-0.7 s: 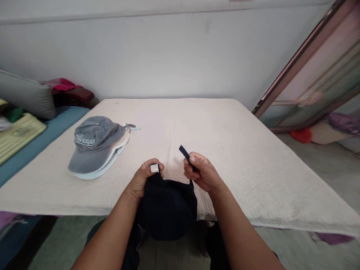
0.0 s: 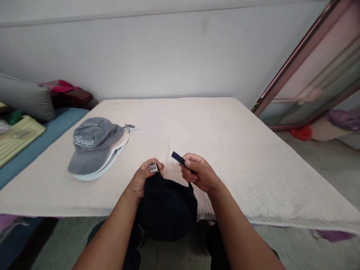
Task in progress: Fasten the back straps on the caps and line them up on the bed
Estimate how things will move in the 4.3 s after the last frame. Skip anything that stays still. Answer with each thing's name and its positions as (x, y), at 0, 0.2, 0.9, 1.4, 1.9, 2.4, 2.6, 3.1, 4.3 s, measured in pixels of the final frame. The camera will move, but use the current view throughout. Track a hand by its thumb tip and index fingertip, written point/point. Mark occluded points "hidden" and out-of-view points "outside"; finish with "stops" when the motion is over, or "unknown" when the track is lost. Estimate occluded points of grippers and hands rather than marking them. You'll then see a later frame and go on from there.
left hand: (156, 169)/(158, 168) (159, 169)/(159, 169) (161, 170)/(161, 167) (166, 173)/(166, 169) (167, 175)/(166, 170) (168, 173)/(168, 169) (168, 174)/(168, 171) (171, 172)/(168, 172) (168, 171)/(163, 170)
right hand: (185, 162)/(185, 166) (180, 166)/(181, 169) (177, 170)/(178, 173) (175, 172)/(176, 177) (176, 171)/(174, 175) (175, 172)/(176, 176) (174, 172)/(177, 177) (173, 172)/(175, 178) (176, 170)/(175, 167)

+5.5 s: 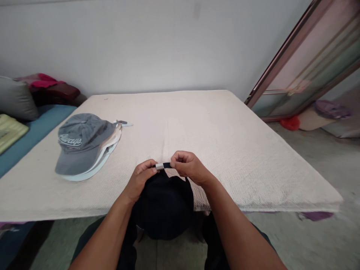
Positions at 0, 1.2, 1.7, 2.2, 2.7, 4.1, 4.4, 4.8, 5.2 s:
left hand: (159, 168)/(159, 171) (163, 173)/(163, 165) (166, 175)/(161, 170) (164, 171)/(162, 171) (163, 172)/(158, 172) (163, 174)/(160, 166) (164, 174)/(162, 168) (163, 175)/(161, 168) (163, 173)/(160, 171)
right hand: (171, 164)/(174, 166) (171, 167)/(169, 162) (168, 170)/(166, 165) (167, 169)/(166, 166) (170, 167)/(168, 163) (167, 169)/(164, 165) (167, 167)/(165, 163) (167, 170)/(164, 164) (166, 173)/(163, 167)

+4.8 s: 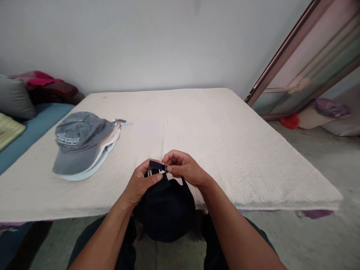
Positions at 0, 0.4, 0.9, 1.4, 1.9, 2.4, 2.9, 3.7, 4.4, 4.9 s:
navy baseball cap: (165, 209) (165, 211) (164, 211) (165, 211) (164, 210) (167, 210) (176, 199) (176, 177) (191, 143) (235, 105)
left hand: (163, 174)/(161, 167) (163, 172)/(160, 170) (163, 179)/(163, 172) (161, 171)/(160, 172) (162, 172)/(160, 167) (158, 170)/(161, 173) (158, 168)/(162, 168) (149, 161)/(153, 154) (154, 145)/(155, 136) (166, 152)/(167, 148)
right hand: (167, 169)/(164, 163) (166, 172)/(163, 166) (166, 173)/(165, 168) (166, 171)/(164, 167) (164, 174)/(167, 178) (166, 164)/(168, 173) (184, 150)/(188, 159) (203, 141)/(195, 149) (213, 158)/(207, 158) (256, 116)/(253, 115)

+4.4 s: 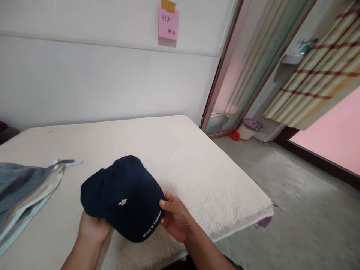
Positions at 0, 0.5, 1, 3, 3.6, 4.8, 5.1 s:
navy baseball cap: (124, 197) (184, 135) (194, 140) (188, 142) stops
gray cap with white lettering: (17, 186) (17, 186) (17, 186) (17, 186) (9, 194) (105, 252) (124, 244)
left hand: (101, 192)/(103, 181) (119, 196)/(120, 191) (119, 197)/(118, 194) unknown
right hand: (160, 200)/(158, 198) (200, 144)/(198, 143) (212, 146)/(212, 146) (109, 205)/(110, 204) (106, 206)/(107, 205) (108, 209)/(98, 212) (123, 188)/(125, 184)

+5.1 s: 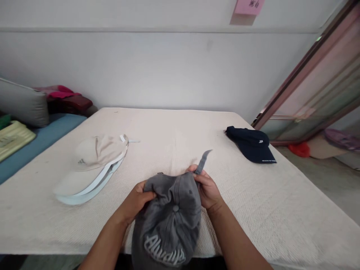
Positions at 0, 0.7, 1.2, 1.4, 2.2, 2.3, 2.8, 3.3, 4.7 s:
gray cap with white lettering: (168, 220) (174, 216) (175, 222) (175, 223) (174, 225) (174, 226) stops
left hand: (157, 196)/(159, 183) (164, 177)/(165, 171) (167, 175)/(167, 178) (168, 175)/(168, 177) (172, 179)/(171, 177) (173, 179)/(171, 176) (167, 176)/(167, 178) stops
right hand: (191, 174)/(190, 170) (207, 160)/(203, 158) (198, 162)/(195, 161) (197, 165)/(195, 164) (176, 177)/(176, 179) (175, 177)/(176, 179) (178, 173)/(177, 177) (175, 177)/(176, 183) (177, 174)/(177, 178)

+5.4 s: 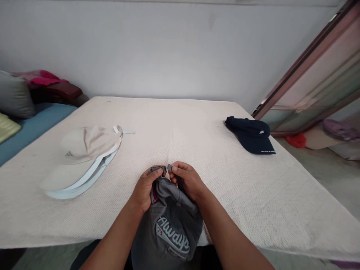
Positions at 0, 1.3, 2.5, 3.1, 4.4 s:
right hand: (172, 168)/(172, 174) (169, 168)/(170, 175) (167, 174)/(164, 172) (171, 174)/(169, 170) (171, 172)/(171, 174)

